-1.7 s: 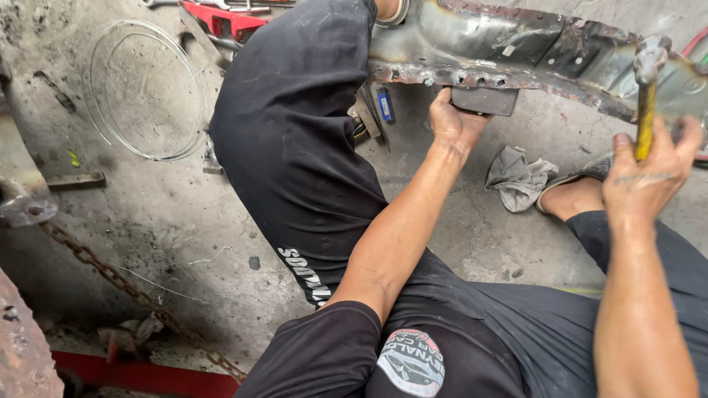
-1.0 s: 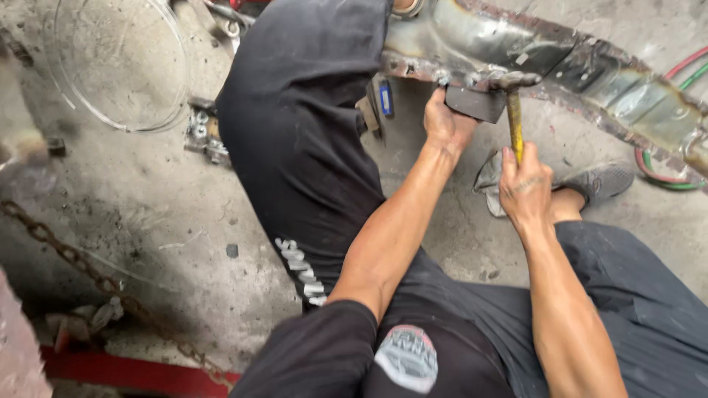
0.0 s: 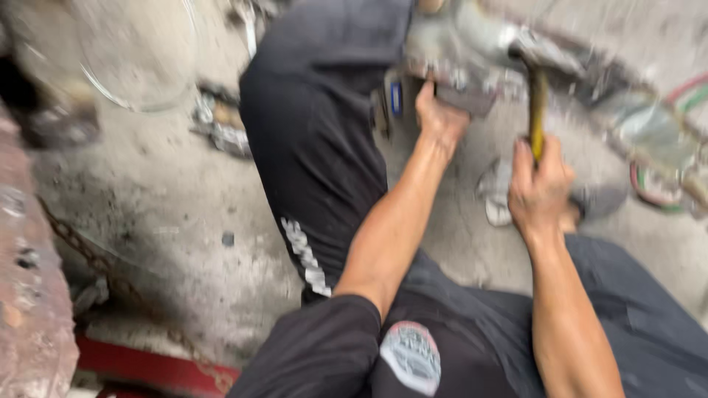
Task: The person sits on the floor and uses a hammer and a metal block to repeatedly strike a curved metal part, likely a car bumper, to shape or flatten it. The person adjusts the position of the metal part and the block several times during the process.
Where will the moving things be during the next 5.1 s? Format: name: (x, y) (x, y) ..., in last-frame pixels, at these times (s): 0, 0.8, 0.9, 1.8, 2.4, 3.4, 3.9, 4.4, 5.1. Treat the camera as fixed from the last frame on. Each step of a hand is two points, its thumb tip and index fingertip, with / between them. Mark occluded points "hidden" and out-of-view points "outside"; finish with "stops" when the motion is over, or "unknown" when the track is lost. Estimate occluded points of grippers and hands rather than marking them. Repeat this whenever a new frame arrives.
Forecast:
yellow-handled hammer: (538, 97) (446, 110) (456, 105) (479, 94) (462, 211) (479, 122) (527, 163) (613, 142) (589, 156)
dark metal dolly block: (465, 99) (436, 91) (429, 85) (441, 86) (444, 88) (472, 103) (473, 108) (487, 113) (511, 129)
left hand: (434, 72)/(452, 57) (405, 57)/(424, 49) (405, 59)/(422, 47) (407, 52)/(431, 31) (418, 63)/(435, 45) (437, 76)/(455, 61) (464, 89)/(485, 74) (467, 86)/(491, 74) (485, 108)/(513, 98)
right hand: (522, 148)/(528, 151) (463, 143)/(478, 141) (468, 151)/(480, 147) (483, 140)/(494, 141) (474, 160)/(485, 154) (501, 161)/(512, 159) (525, 192)/(539, 190) (580, 184)/(586, 191) (560, 194)/(561, 203)

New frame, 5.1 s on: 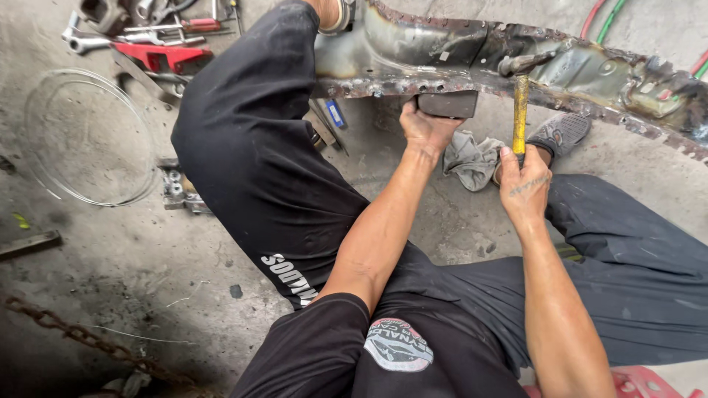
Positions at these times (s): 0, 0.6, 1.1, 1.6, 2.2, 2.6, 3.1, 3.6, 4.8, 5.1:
yellow-handled hammer: (521, 105) (697, 229) outside (688, 212) (525, 143) (637, 230) (546, 144) (521, 125) (505, 133) (658, 160)
dark metal dolly block: (447, 104) (471, 106) (472, 108) (473, 108) (474, 108) (480, 109) (481, 110) (472, 110) (467, 105) (464, 104)
left hand: (416, 94)/(438, 75) (438, 89)/(462, 78) (439, 88)/(464, 74) (441, 86)/(464, 71) (442, 92)/(467, 80) (448, 93)/(472, 82) (451, 89)/(475, 79) (450, 85)/(474, 70) (441, 89)/(461, 73) (433, 88)/(454, 73)
right hand: (508, 150)/(515, 158) (568, 172)/(578, 178) (657, 200)/(626, 180) (612, 196)/(608, 187) (505, 162)/(516, 165) (559, 179)/(561, 179) (525, 168)/(537, 163) (506, 168)/(512, 172) (497, 160)/(510, 163) (564, 174)/(564, 168)

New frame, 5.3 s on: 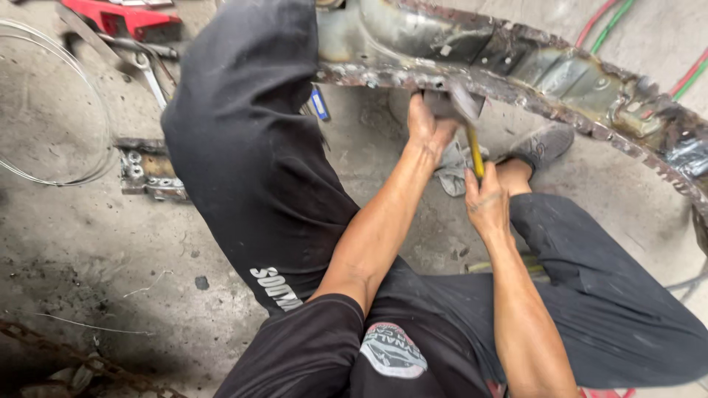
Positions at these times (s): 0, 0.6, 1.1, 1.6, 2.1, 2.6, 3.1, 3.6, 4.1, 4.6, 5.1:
yellow-handled hammer: (470, 133) (517, 124) (580, 197) (646, 215) (620, 240) (521, 200) (461, 130) (461, 136) (443, 154) (412, 129) (490, 186)
dark metal dolly block: (448, 105) (452, 105) (452, 104) (456, 110) (456, 111) (457, 110) (444, 109) (435, 106) (435, 107) (425, 103) (445, 108)
left hand: (428, 83)/(447, 66) (422, 80)/(445, 65) (423, 82)/(445, 68) (432, 85)/(451, 71) (428, 83)/(451, 72) (434, 86)/(451, 72) (429, 79)/(445, 66) (408, 83)/(426, 72) (410, 83)/(423, 72) (397, 82)/(409, 74) (420, 85)/(438, 71)
right hand: (481, 163)/(492, 169) (485, 167)/(490, 171) (502, 190)/(512, 193) (560, 205)/(552, 199) (532, 197)/(533, 193) (489, 173)/(498, 177) (460, 170)/(472, 173) (465, 165)/(476, 166) (452, 172)/(463, 173) (439, 167)/(452, 164) (483, 179)/(496, 175)

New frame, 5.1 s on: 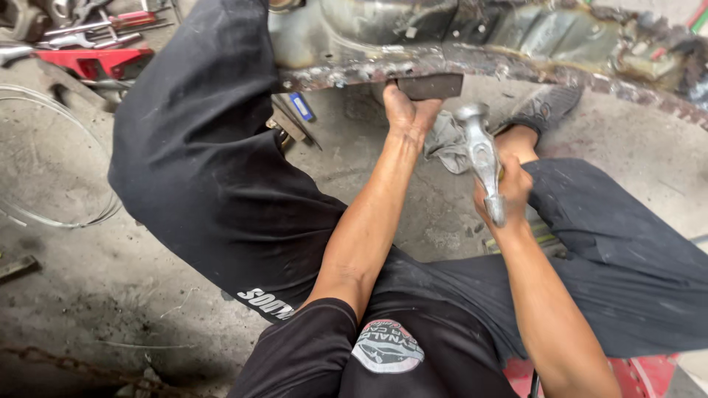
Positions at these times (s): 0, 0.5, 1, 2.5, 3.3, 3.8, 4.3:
yellow-handled hammer: (485, 164) (519, 161) (499, 113) (557, 44) (539, 65) (537, 76) (529, 79)
dark metal dolly block: (430, 86) (452, 87) (453, 88) (444, 95) (438, 94) (424, 90) (419, 88)
left hand: (400, 67)/(417, 48) (421, 66)/(443, 50) (423, 68)/(444, 52) (411, 70)/(435, 50) (407, 72)/(433, 52) (393, 74)/(417, 61) (399, 45)/(410, 52)
right hand: (476, 158)/(490, 152) (493, 150)/(504, 153) (495, 144)/(504, 151) (581, 96)/(589, 57) (560, 114)/(569, 101) (545, 118)/(549, 112) (529, 123)/(530, 119)

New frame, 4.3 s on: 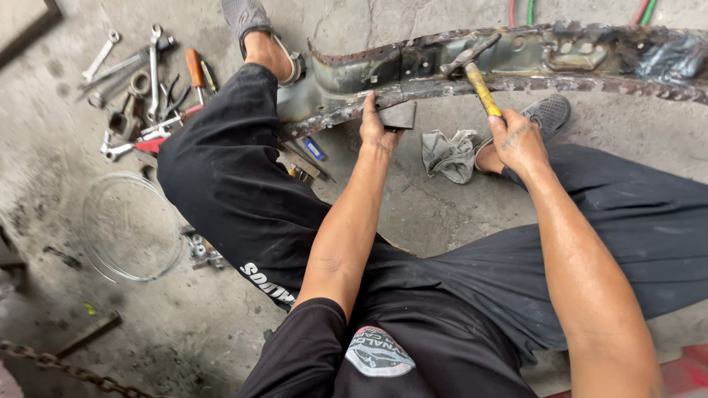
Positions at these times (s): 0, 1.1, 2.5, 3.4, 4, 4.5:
yellow-handled hammer: (479, 84) (498, 79) (462, 67) (468, 50) (488, 40) (522, 78)
dark metal dolly block: (397, 115) (379, 116) hidden (413, 118) stops
long curved sheet-metal car part: (426, 69) (402, 65) (415, 70) (427, 82) (423, 80) (417, 77)
left hand: (370, 85)/(384, 92) (350, 91)/(360, 97) (391, 62)/(411, 40) (408, 67)/(414, 57) (403, 80)/(417, 69) (392, 80)/(401, 71)
right hand: (491, 118)/(495, 116) (498, 120)/(505, 121) (472, 114)/(484, 93) (481, 94)/(486, 66) (483, 87)/(494, 58) (518, 70)/(528, 57)

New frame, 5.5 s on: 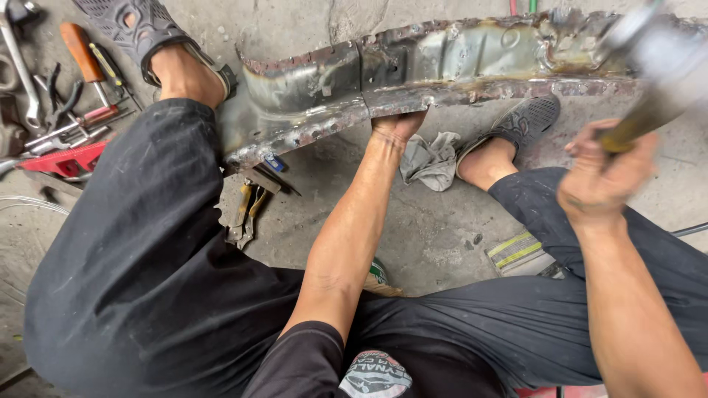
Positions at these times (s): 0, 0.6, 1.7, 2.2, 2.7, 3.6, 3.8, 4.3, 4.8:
yellow-handled hammer: (647, 111) (525, 86) (562, 83) (602, 103) (532, 81) (596, 4) (535, 45) (517, 32) (464, 83)
dark metal dolly block: (398, 114) (397, 121) (431, 122) (432, 120) (426, 123) (416, 122) (417, 122) (401, 115) (382, 117)
left hand: (388, 68)/(404, 66) (383, 70)/(405, 66) (429, 80)/(438, 75) (425, 83)/(435, 80) (427, 81)/(434, 80) (406, 72)/(423, 58) (403, 74)/(423, 60) (387, 72)/(398, 63) (363, 76)/(377, 60)
right hand: (573, 138)/(585, 127) (575, 102)/(589, 89) (602, 79)/(598, 63) (596, 76)/(590, 63) (594, 89)/(588, 72) (608, 66)/(625, 44) (580, 75)/(582, 62) (556, 85)/(565, 71) (516, 80)/(504, 65)

